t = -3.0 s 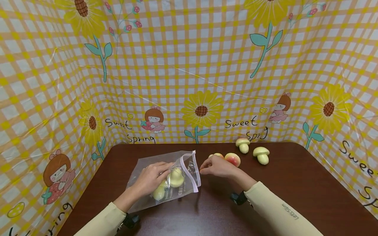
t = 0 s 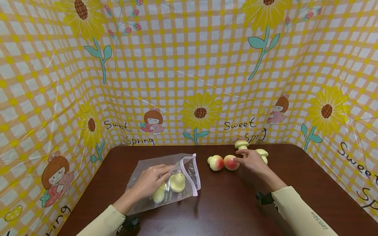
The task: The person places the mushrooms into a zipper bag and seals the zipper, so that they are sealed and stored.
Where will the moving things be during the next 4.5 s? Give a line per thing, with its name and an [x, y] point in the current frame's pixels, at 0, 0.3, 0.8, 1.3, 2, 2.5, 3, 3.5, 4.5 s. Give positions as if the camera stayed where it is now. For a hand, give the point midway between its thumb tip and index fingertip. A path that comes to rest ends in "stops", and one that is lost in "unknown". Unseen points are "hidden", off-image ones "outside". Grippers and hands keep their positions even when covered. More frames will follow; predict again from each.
right hand: [243, 155] [244, 156] [243, 157] [242, 159] [242, 160] [246, 163] [246, 163] [246, 164] [246, 160]

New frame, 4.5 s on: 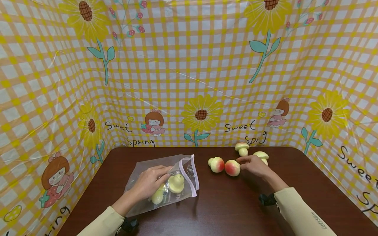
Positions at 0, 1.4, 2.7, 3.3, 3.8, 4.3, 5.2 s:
red-capped toy mushroom: [233, 168] [233, 168] [233, 167] [234, 167] [233, 166] [229, 165] [214, 166]
right hand: [247, 163] [247, 167] [246, 168] [246, 169] [246, 167] [242, 166] [229, 169]

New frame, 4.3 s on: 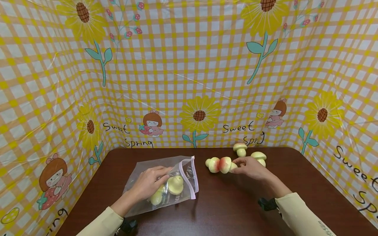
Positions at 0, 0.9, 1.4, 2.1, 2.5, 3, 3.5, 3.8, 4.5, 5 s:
red-capped toy mushroom: [227, 165] [212, 167] [203, 169] [194, 174] [188, 178] [180, 178] [180, 182] stops
right hand: [240, 166] [227, 169] [218, 170] [210, 176] [204, 179] [197, 180] [199, 179] [204, 176] [215, 166] [222, 161]

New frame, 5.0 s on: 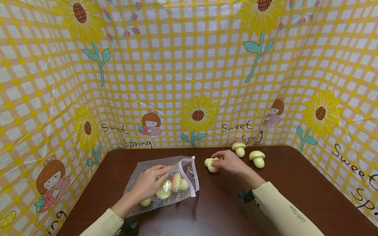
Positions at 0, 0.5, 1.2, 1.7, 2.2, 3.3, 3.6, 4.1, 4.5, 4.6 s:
right hand: [221, 160] [224, 158] [225, 158] [224, 160] [225, 164] [227, 166] [228, 165] [228, 164] [225, 164] [225, 164]

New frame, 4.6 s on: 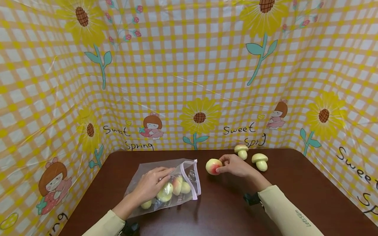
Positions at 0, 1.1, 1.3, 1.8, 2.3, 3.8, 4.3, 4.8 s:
red-capped toy mushroom: [214, 167] [204, 174] [202, 175] [199, 177] [198, 178] [181, 189] stops
right hand: [227, 167] [217, 173] [215, 176] [212, 178] [210, 179] [200, 185] [200, 182] [210, 175]

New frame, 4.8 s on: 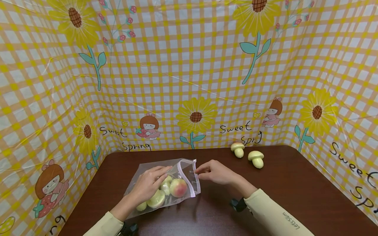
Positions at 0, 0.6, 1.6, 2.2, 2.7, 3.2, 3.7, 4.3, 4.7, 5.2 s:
right hand: [207, 174] [222, 164] [250, 153] [261, 152] [266, 154] [269, 158] [268, 162] stops

